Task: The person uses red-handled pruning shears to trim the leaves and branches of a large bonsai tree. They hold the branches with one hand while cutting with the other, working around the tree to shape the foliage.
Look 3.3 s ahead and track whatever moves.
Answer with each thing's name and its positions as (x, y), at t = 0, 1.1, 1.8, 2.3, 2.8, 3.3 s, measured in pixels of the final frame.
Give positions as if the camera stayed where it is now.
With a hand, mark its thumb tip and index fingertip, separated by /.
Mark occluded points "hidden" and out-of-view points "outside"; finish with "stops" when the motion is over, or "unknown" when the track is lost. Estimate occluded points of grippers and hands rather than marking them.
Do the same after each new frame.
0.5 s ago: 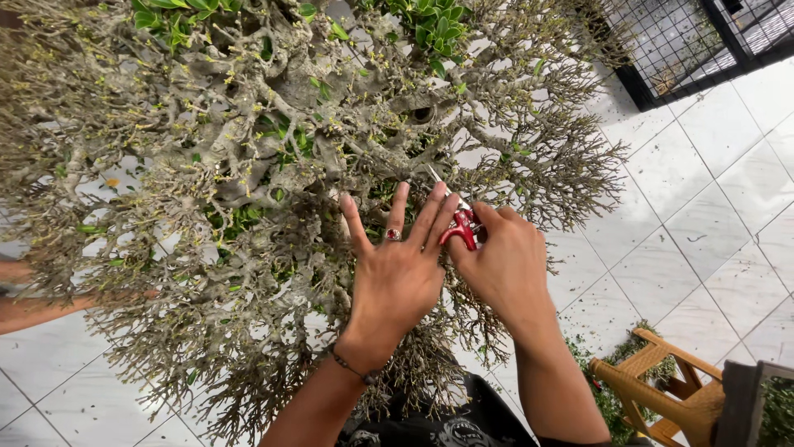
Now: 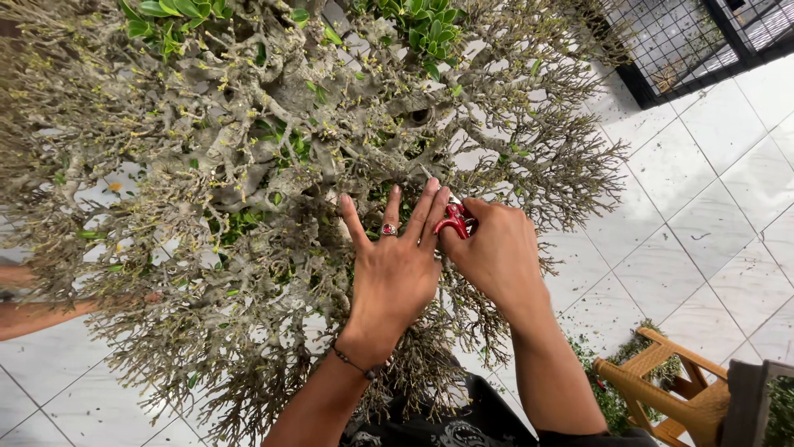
red-handled pruning shears: (453, 214) (474, 145) (468, 127) (467, 123) (474, 121) (470, 115)
left hand: (424, 254)/(446, 191) (433, 89)/(437, 64) (429, 78)/(429, 75) (428, 82)/(428, 78) (427, 82)/(428, 79) (424, 87)/(425, 76)
right hand: (445, 236)/(458, 212) (458, 168)/(478, 148) (459, 149)/(483, 123) (460, 145)/(478, 122) (472, 140)/(496, 109) (469, 128)/(492, 111)

